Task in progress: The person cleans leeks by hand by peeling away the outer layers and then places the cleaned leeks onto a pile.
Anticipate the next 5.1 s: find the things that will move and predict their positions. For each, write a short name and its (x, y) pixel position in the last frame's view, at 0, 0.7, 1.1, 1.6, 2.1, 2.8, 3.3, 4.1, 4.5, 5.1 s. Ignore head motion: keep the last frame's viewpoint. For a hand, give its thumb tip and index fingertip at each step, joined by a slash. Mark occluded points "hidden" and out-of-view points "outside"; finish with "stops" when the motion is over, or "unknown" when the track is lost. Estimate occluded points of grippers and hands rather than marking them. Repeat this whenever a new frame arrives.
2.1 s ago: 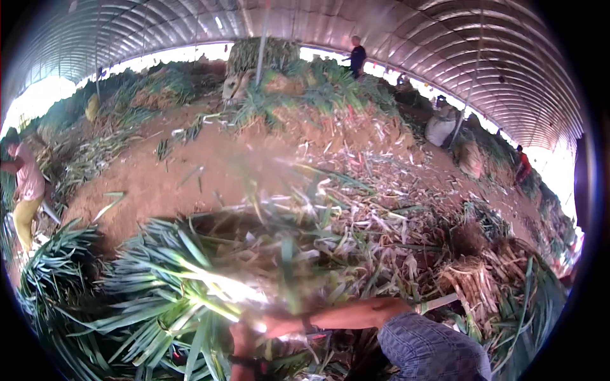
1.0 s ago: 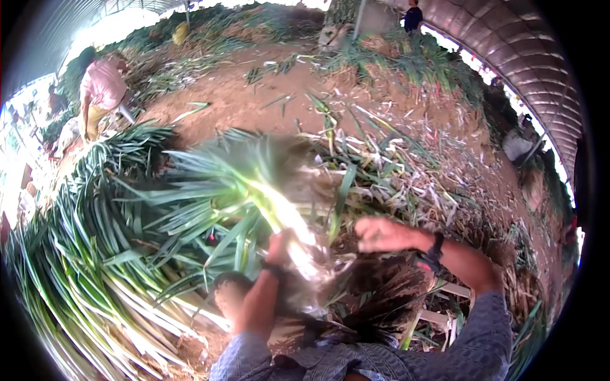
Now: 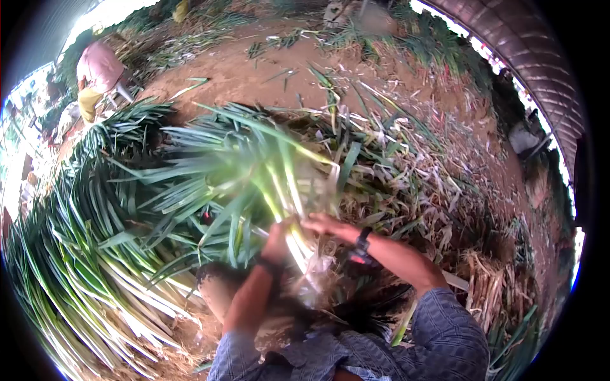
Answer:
bunch of leeks: (278, 195) (280, 187) (283, 179) (279, 181) (276, 184) (220, 172) (242, 181) (229, 173) (239, 170) (241, 166)
left hand: (290, 220)/(302, 221) (289, 228)/(293, 225) (280, 232)/(276, 233) (275, 221)/(269, 224) (304, 209)/(305, 207) (247, 173)/(246, 174) (263, 181)/(264, 186) (245, 172)/(245, 175) (249, 168)/(258, 167) (263, 170)/(261, 170)
right hand: (304, 222)/(303, 220) (308, 229)/(305, 229) (311, 214)/(306, 211) (325, 230)/(324, 214) (319, 245)/(313, 227) (403, 208)/(404, 185) (305, 259)/(312, 258) (357, 273)/(356, 270) (305, 238)/(300, 221) (432, 220)/(433, 194)

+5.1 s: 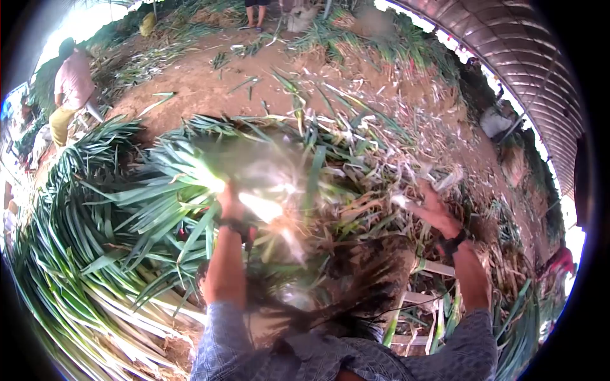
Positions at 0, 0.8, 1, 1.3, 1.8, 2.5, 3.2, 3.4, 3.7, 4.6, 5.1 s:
bunch of leeks: (210, 179) (212, 184) (210, 187) (210, 191) (294, 228) (231, 227) (67, 339) (72, 347) (76, 287) hidden hidden
long pale green leek leaf strip: hidden (344, 221) (339, 170) hidden hidden hidden hidden hidden hidden hidden hidden
left hand: (232, 181)/(230, 182) (232, 186)/(234, 187) (223, 193)/(227, 193) (220, 208)/(227, 211) (284, 292)/(265, 267) (244, 330)/(244, 302) (110, 369)/(103, 370) (108, 368)/(97, 371) (110, 291)/(103, 287) (254, 166)/(261, 170) (266, 176)/(270, 179)
right hand: (406, 213)/(403, 187) (390, 204)/(390, 211) (427, 178)/(424, 179) (455, 197)/(455, 189) (272, 233)/(268, 239) (233, 253)/(215, 224) (276, 240)/(276, 229) (279, 229)/(285, 231) (296, 202)/(295, 199) (250, 160)/(252, 151) (257, 144)/(252, 140)

